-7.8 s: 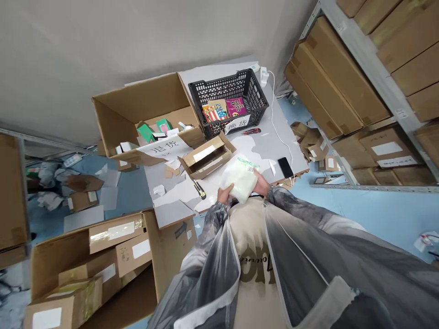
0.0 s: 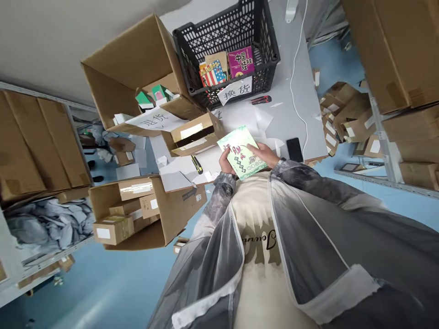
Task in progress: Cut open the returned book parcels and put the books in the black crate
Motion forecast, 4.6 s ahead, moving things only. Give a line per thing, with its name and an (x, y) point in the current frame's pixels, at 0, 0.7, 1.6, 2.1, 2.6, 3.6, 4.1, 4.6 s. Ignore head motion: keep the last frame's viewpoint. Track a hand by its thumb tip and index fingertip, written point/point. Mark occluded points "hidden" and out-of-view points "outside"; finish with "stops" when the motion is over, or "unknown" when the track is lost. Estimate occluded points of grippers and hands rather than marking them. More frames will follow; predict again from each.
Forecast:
light green book: (242, 153) (221, 161) (214, 116) (216, 74) (224, 64) stops
white foam wrapping sleeve: (252, 122) (252, 122) (252, 122) (252, 122) (252, 122) (252, 122) (232, 159) (160, 131)
left hand: (228, 144)/(234, 141) (220, 163)/(226, 157) (214, 116)/(215, 114) (210, 85)/(212, 90) (190, 98)/(193, 99) (175, 161)/(179, 161) (218, 175)/(218, 150) (162, 149)/(151, 137)
right hand: (243, 146)/(246, 145) (225, 149)/(231, 155) (225, 116)/(227, 104) (233, 89)/(232, 85) (241, 101)/(236, 99) (241, 158)/(244, 156) (225, 163)/(223, 163) (216, 150)/(214, 149)

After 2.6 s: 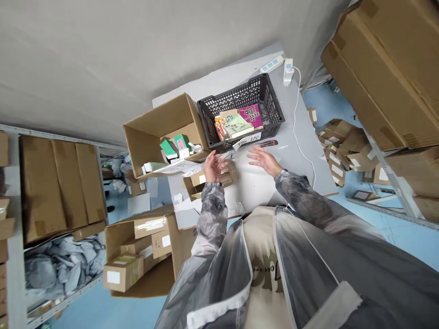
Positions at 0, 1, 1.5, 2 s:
white foam wrapping sleeve: (261, 169) (261, 169) (247, 200) (184, 176)
left hand: (213, 153)/(214, 151) (196, 204)/(199, 202) (238, 220)/(236, 194) (186, 195)/(178, 185)
right hand: (255, 151)/(250, 148) (254, 195)/(257, 193) (246, 212)/(242, 208) (236, 196)/(232, 194)

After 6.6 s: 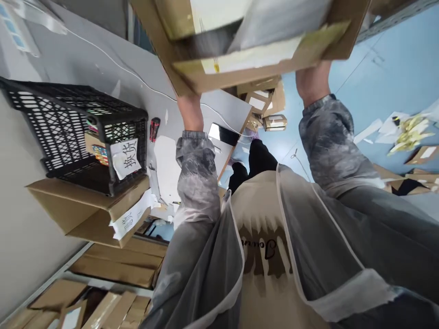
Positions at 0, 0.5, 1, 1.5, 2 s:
small brown cardboard parcel box: (250, 44) (248, 63) hidden hidden hidden
white foam wrapping sleeve: (274, 23) (254, 66) hidden hidden hidden
left hand: (172, 77)/(172, 56) (183, 73)/(191, 65) (195, 133)/(204, 127) (213, 178)/(219, 173) (204, 218)/(207, 211)

